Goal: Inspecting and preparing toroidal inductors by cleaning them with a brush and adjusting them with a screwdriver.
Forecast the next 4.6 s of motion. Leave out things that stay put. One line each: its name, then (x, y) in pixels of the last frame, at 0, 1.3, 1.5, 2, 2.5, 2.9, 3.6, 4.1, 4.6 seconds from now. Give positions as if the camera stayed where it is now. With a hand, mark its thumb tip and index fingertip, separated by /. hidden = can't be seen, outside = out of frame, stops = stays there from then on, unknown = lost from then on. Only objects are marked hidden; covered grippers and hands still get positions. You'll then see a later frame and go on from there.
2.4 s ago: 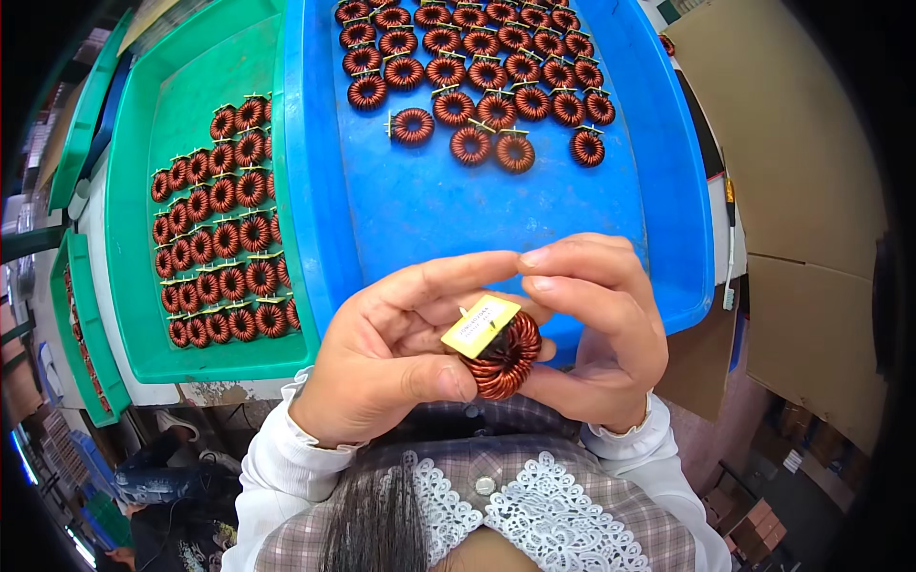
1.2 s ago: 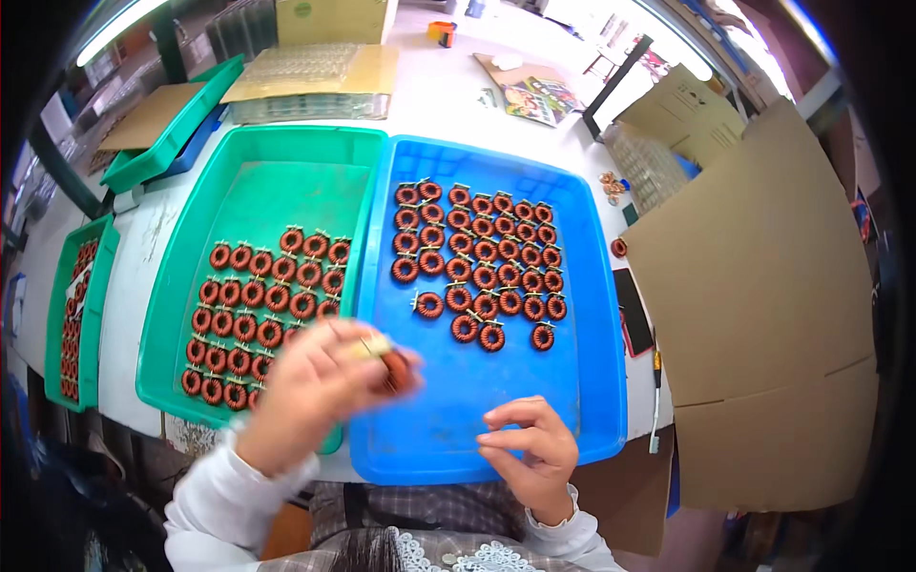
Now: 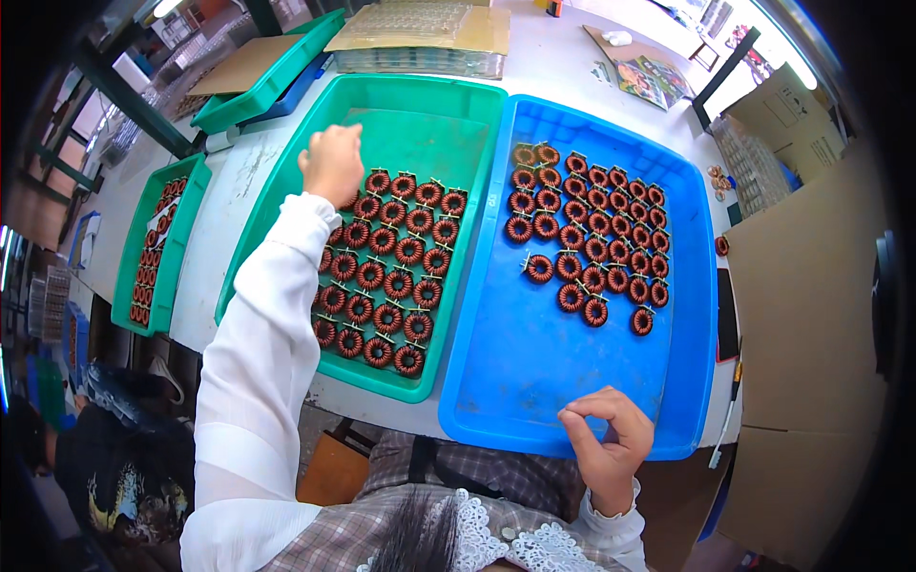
copper toroidal inductor with yellow base: (538, 267) (605, 400) (598, 402) (575, 393) (570, 405) (571, 407) (560, 420) (563, 424) (569, 434)
left hand: (356, 143)/(360, 137) (567, 419)/(619, 388) (575, 421)/(589, 379) (561, 392)/(572, 376) (556, 399)/(566, 386) (559, 397)/(563, 370) (543, 393)/(553, 400) (556, 413)/(552, 406) (564, 397)/(564, 382)
right hand: (564, 414)/(576, 412) (586, 409)/(598, 377) (591, 415)/(609, 385) (583, 414)/(609, 362) (575, 429)/(607, 367) (570, 432)/(608, 392) (560, 443)/(598, 380) (559, 451)/(596, 383) (561, 466)/(586, 387)

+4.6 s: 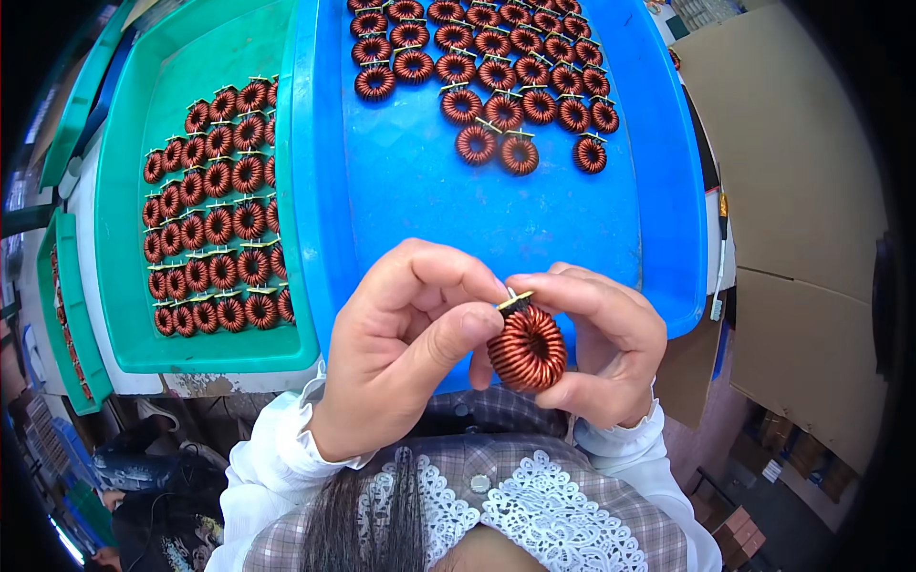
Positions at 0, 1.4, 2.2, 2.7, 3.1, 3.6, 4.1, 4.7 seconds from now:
copper toroidal inductor with yellow base: (525, 345) (537, 330) (535, 327) (538, 335) (518, 336) (528, 339) (519, 335) (517, 324)
left hand: (488, 319)/(485, 288) (469, 318)/(499, 286) (490, 354)/(495, 306) (483, 332)/(494, 301) (529, 385)/(525, 275) (488, 343)/(505, 293) (485, 331)/(525, 285) (485, 321)/(509, 281)
right hand: (521, 410)/(526, 281) (547, 394)/(538, 260) (518, 381)/(553, 266) (518, 393)/(573, 306) (510, 381)/(541, 343) (504, 393)/(554, 280) (508, 401)/(557, 282) (519, 385)/(561, 295)

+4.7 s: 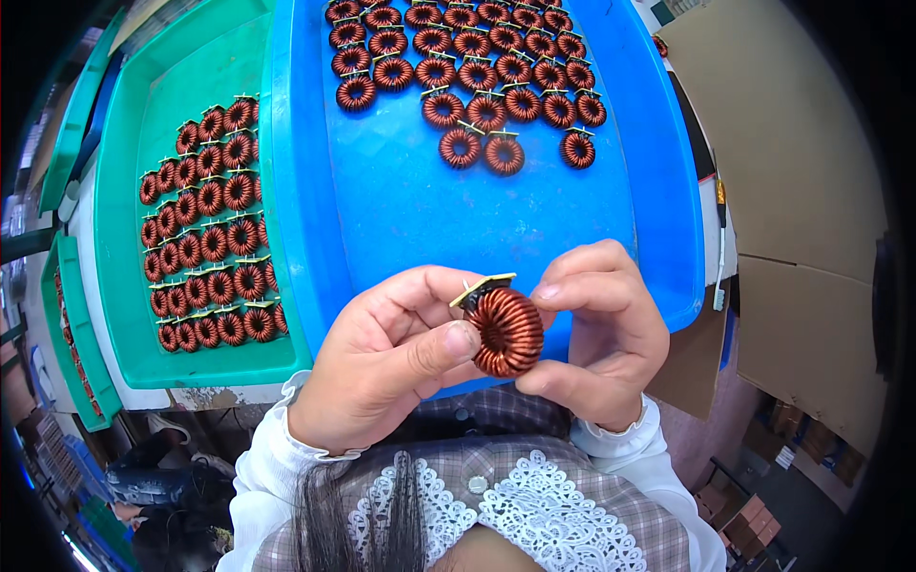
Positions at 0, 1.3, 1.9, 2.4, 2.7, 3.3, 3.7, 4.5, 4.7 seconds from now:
copper toroidal inductor with yellow base: (501, 329) (455, 284) (95, 151) (173, 135) (181, 141) (168, 146) stops
copper toroidal inductor with yellow base: (392, 74) (392, 74) (392, 74) (392, 74) (392, 74) hidden hidden (506, 311) (506, 320)
left hand: (467, 328)/(494, 286) (434, 287)/(455, 250) (98, 145)/(106, 132) (174, 137)/(168, 135) (182, 143)/(176, 138) (399, 98)/(391, 67) (389, 91)/(393, 59) (486, 365)/(470, 282) (477, 369)/(464, 314)
right hand: (506, 390)/(543, 298) (500, 304)/(497, 285) (493, 319)/(491, 309) (514, 288)/(519, 291) (512, 294)/(517, 297) (502, 309)/(507, 310) (492, 311)/(499, 309) (529, 341)/(536, 286) (523, 357)/(536, 300)

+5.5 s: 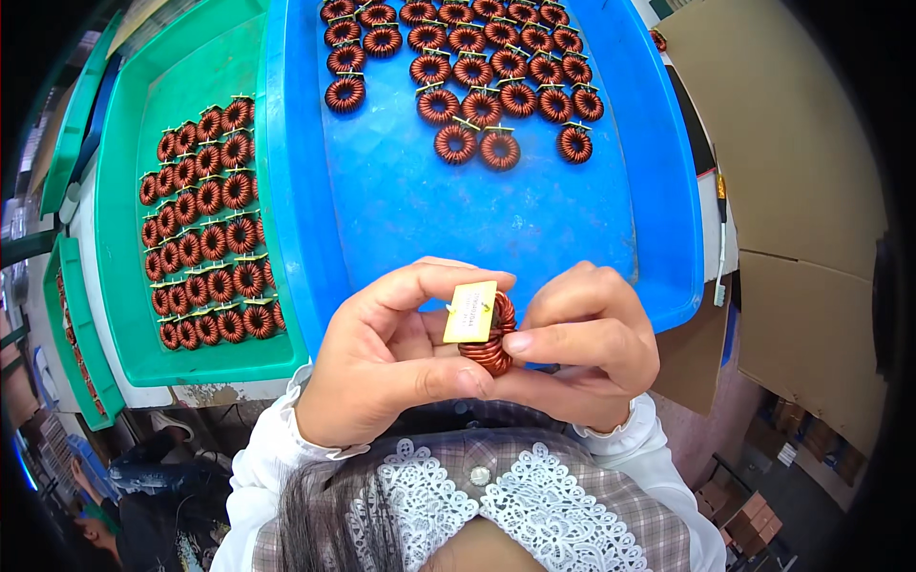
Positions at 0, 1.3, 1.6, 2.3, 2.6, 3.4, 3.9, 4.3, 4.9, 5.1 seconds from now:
copper toroidal inductor with yellow base: (484, 329) (504, 338) (499, 343) (497, 350) (485, 344) (490, 332) (495, 328) (486, 326) (483, 304) (484, 312)
left hand: (501, 383)/(484, 269) (456, 357)/(486, 307) (448, 351)/(501, 308) (450, 341)/(507, 325) (440, 328)/(491, 326) (450, 306)/(487, 308) (453, 313)/(484, 299) (446, 311)/(486, 301) (451, 301)/(484, 281) (448, 306)/(490, 288)
right hand: (483, 389)/(512, 342) (489, 397)/(534, 297) (489, 404)/(532, 306) (517, 331)/(529, 304) (515, 311)/(522, 296) (574, 288)/(592, 245) (546, 279)/(540, 262) (543, 311)/(554, 290) (532, 292)/(532, 279) (542, 288)/(547, 284)

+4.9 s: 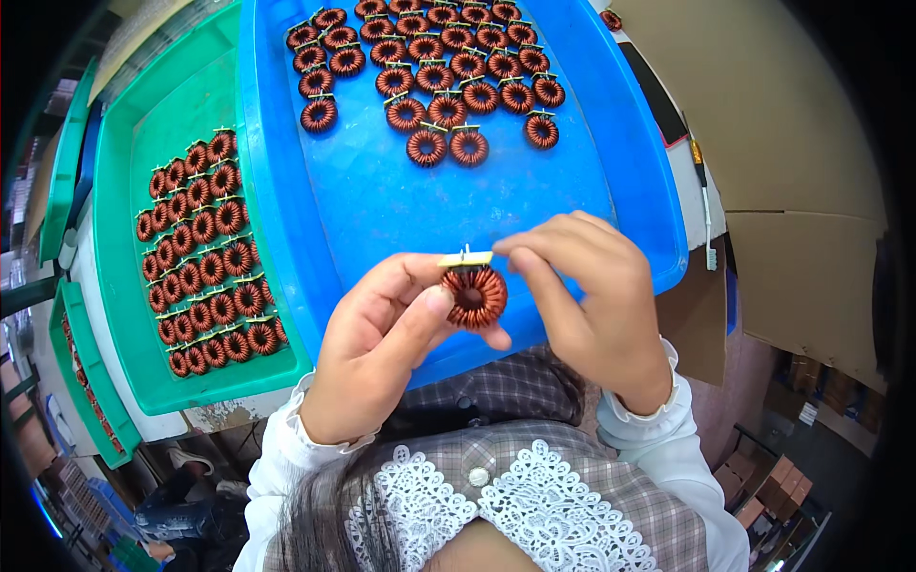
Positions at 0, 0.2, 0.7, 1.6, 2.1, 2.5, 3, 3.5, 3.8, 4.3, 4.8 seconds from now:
copper toroidal inductor with yellow base: (472, 293) (475, 301) (451, 295) (486, 258) (452, 290) (468, 303) (466, 297) (470, 323) (471, 325) (471, 319) (464, 320)
white toothbrush with taped blade end: (706, 197) (706, 197) (694, 167) (742, 202) (662, 239) (664, 187) (658, 198) (634, 237) (696, 194) (736, 183) (654, 293)
left hand: (438, 290)/(469, 269) (435, 294)/(475, 275) (425, 293)/(464, 265) (463, 254)/(511, 246) (414, 291)/(467, 257) (435, 308)/(476, 269) (465, 340)/(446, 293) (469, 356)/(436, 329) (461, 356)/(438, 332) (460, 351)/(438, 331) (455, 359)/(432, 325)
right hand: (516, 274)/(514, 261) (527, 270)/(532, 266) (704, 191)/(715, 187) (762, 200)/(745, 187) (704, 213)/(682, 208) (683, 171)/(664, 172) (704, 176)/(678, 178) (682, 199)/(655, 200) (738, 181)/(712, 172) (720, 223)/(703, 201) (643, 310)/(636, 267)

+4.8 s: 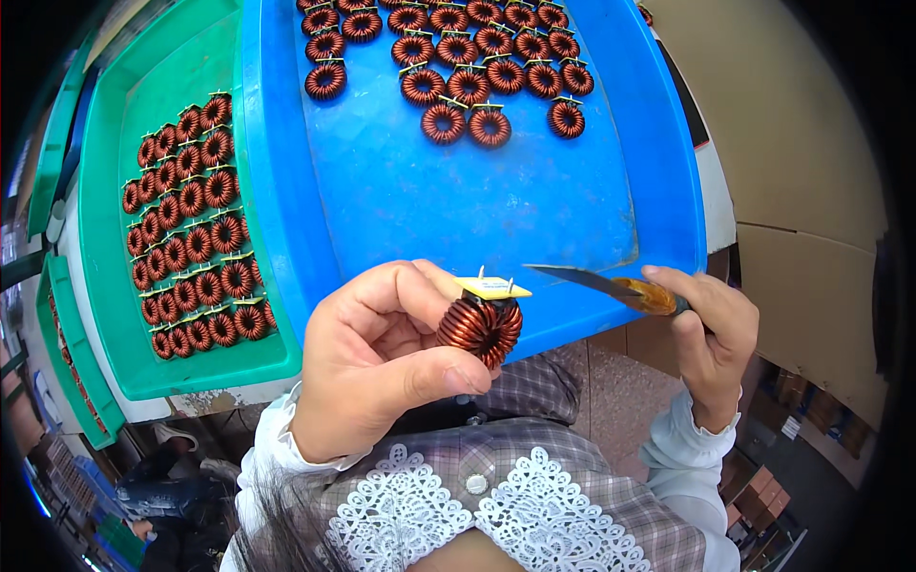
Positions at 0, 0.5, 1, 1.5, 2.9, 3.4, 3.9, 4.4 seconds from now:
copper toroidal inductor with yellow base: (481, 325) (487, 328) (483, 330) (484, 331) (485, 337) (484, 338) (486, 339) (500, 317)
white toothbrush with taped blade end: (676, 305) (682, 293) (682, 322) (688, 320) (688, 330) (679, 336) (684, 326) (758, 229)
left hand: (475, 376)/(440, 324) (477, 377)/(441, 325) (482, 383)/(436, 328) (482, 381)/(440, 322) (477, 384)/(440, 335) (482, 397)/(443, 334) (486, 391)/(446, 332) (470, 367)/(468, 304)
right hand: (663, 322)/(656, 274) (668, 318)/(674, 264) (665, 345)/(672, 282) (669, 339)/(682, 279) (670, 355)/(680, 290) (674, 360)/(674, 293) (667, 339)/(680, 285) (750, 252)/(744, 234)

